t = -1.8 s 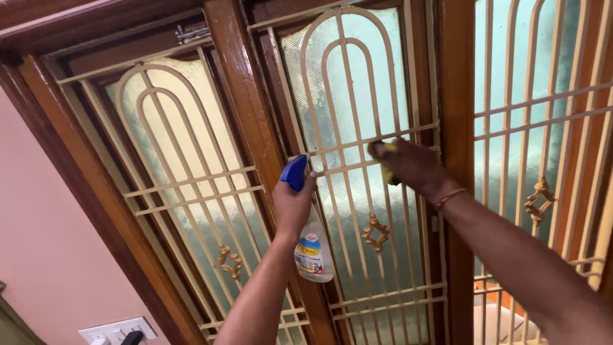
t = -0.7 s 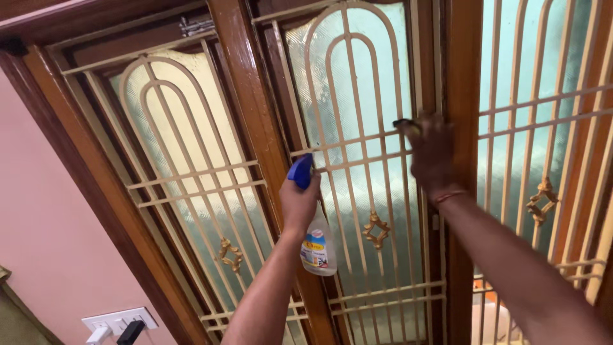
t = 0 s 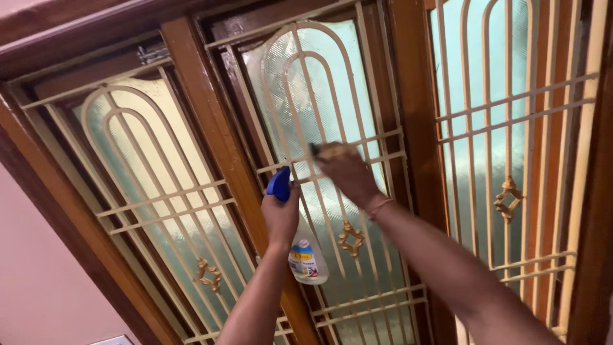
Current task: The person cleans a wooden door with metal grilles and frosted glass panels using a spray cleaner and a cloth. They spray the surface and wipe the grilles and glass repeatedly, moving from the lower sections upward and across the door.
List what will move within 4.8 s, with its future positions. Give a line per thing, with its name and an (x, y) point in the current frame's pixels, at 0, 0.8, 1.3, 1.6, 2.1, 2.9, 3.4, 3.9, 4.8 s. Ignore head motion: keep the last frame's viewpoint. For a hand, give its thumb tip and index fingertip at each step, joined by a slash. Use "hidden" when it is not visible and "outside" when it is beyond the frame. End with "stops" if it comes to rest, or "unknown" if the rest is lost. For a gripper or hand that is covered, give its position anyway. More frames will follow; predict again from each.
clear spray bottle with blue nozzle: (303, 243) (317, 260) (302, 259) (296, 250) (293, 248) (304, 213) (307, 206) (304, 211) (304, 211)
yellow and black cloth: (329, 151) (323, 164) (342, 170) (386, 156) (331, 178) (341, 148) (378, 132) (334, 130) (371, 131)
left hand: (295, 184)/(288, 176) (329, 201)/(325, 195) (300, 201)/(296, 198) (286, 194)/(283, 192) (277, 183)/(272, 178) (284, 152)/(276, 154) (294, 157)/(264, 144) (308, 148)/(294, 128) (314, 131)/(294, 100)
right hand: (324, 165)/(319, 158) (338, 180)/(324, 156) (334, 181)/(333, 179) (391, 162)/(383, 152) (330, 190)/(321, 182) (340, 158)/(328, 148) (379, 134)/(378, 133) (335, 132)/(325, 119) (353, 114)/(354, 111)

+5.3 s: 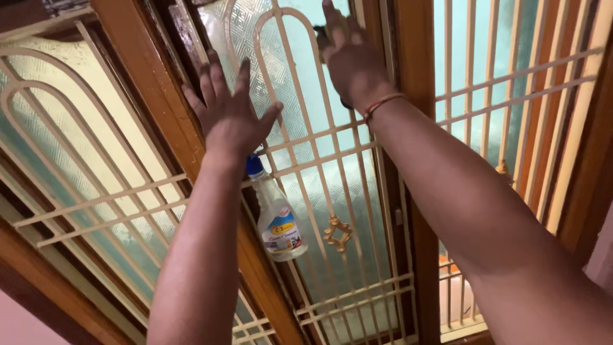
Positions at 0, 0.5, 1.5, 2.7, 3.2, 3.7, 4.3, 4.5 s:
yellow and black cloth: (329, 48) (338, 44) (357, 109) (314, 131) (327, 75) (344, 62) (360, 55) outside
left hand: (286, 104)/(246, 62) (297, 87)/(244, 46) (303, 93)/(251, 53) (254, 101)/(228, 70) (294, 90)/(257, 51) (301, 85)/(260, 48) (307, 84)/(260, 41) (303, 83)/(257, 40)
right hand: (331, 43)/(327, 6) (338, 51)/(328, 40) (360, 112)/(346, 105) (326, 131)/(313, 124) (341, 82)/(329, 70) (338, 31)/(342, 43) (383, 58)/(351, 42) (357, 5)/outside

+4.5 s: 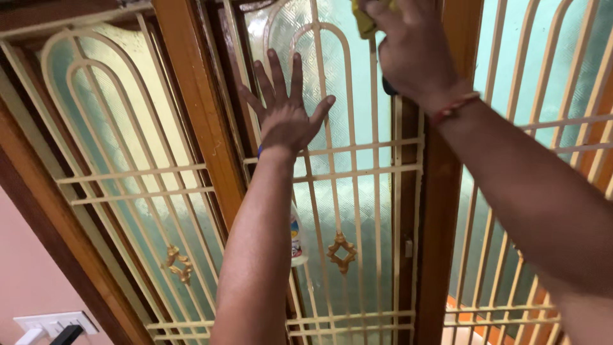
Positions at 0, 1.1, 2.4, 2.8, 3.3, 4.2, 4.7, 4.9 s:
yellow and black cloth: (369, 19) (389, 56) (390, 34) (390, 146) (383, 56) (374, 107) (349, 39) (372, 106)
left hand: (332, 99)/(296, 55) (364, 92)/(342, 48) (350, 89)/(336, 47) (346, 94)/(330, 53) (347, 96)/(328, 51) (351, 78)/(332, 38) (338, 78)/(311, 38) (342, 96)/(331, 66)
right hand: (394, 33)/(365, 9) (381, 85)/(365, 64) (397, 59)/(384, 43) (395, 144)/(388, 135) (389, 69)/(375, 50) (363, 120)/(351, 102) (350, 49)/(342, 13) (340, 122)/(332, 96)

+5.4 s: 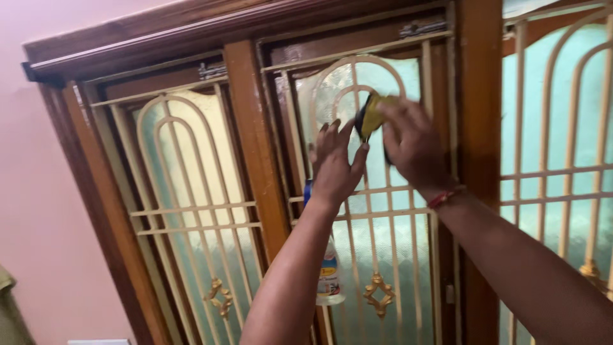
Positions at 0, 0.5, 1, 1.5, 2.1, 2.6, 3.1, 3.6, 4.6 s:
yellow and black cloth: (374, 115) (385, 182) (327, 112) (329, 104) (348, 92) (339, 76) (373, 159) (372, 82) (395, 158)
left hand: (369, 147)/(353, 119) (361, 171)/(362, 146) (341, 128)/(343, 114) (344, 120)/(335, 94) (349, 109)/(349, 78) (347, 104)/(353, 81) (362, 165)/(371, 144) (385, 99)/(388, 71) (384, 163)/(393, 140)
right hand: (386, 126)/(379, 106) (387, 165)/(372, 143) (356, 189)/(352, 178) (364, 140)/(371, 109) (376, 146)/(383, 116) (384, 143)/(393, 113) (395, 143)/(403, 112) (418, 128)/(425, 96) (424, 132)/(425, 102)

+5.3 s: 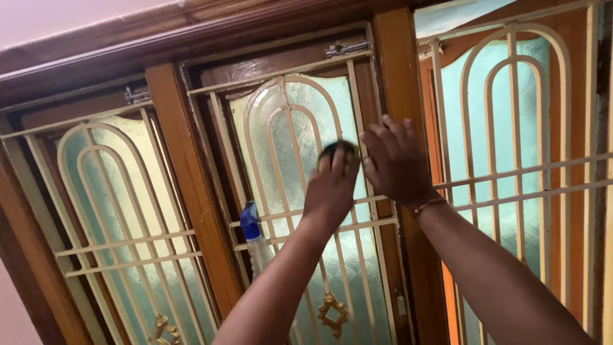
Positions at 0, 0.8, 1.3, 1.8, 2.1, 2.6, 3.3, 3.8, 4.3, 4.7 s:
yellow and black cloth: (339, 153) (353, 143) (316, 88) (341, 187) (280, 90) (306, 163) (326, 190) (318, 118) (339, 130) (337, 154)
left hand: (347, 180)/(353, 153) (362, 167)/(366, 144) (316, 111)/(328, 87) (334, 195)/(348, 182) (280, 114)/(296, 85) (298, 182)/(307, 155) (334, 215)/(339, 190) (322, 142)/(324, 111) (334, 144)/(347, 134) (352, 182)/(357, 155)
right hand: (368, 159)/(364, 134) (374, 153)/(374, 131) (376, 155)/(373, 131) (375, 157)/(372, 134) (376, 156)/(374, 134) (368, 165)/(363, 143) (357, 168)/(357, 137) (362, 169)/(359, 143) (368, 171)/(362, 150) (368, 174)/(363, 150)

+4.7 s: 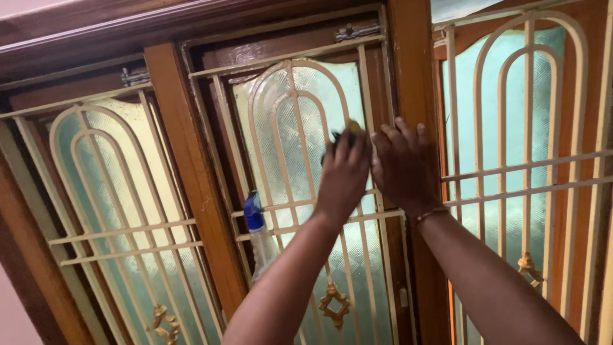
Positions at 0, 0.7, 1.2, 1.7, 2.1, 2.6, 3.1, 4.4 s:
yellow and black cloth: (347, 136) (275, 112) (282, 158) (283, 144) (326, 193) (309, 95) (327, 165) (367, 212)
left hand: (360, 166)/(367, 138) (271, 143)/(283, 112) (301, 173)/(307, 146) (300, 154)/(301, 123) (325, 203)/(319, 174) (312, 155)/(292, 124) (317, 161)/(300, 131) (338, 177)/(321, 143)
right hand: (377, 157)/(375, 132) (367, 171)/(364, 147) (337, 181)/(333, 153) (339, 176)/(336, 151) (330, 201)/(329, 174) (303, 96)/(303, 70) (325, 158)/(328, 146) (368, 220)/(359, 201)

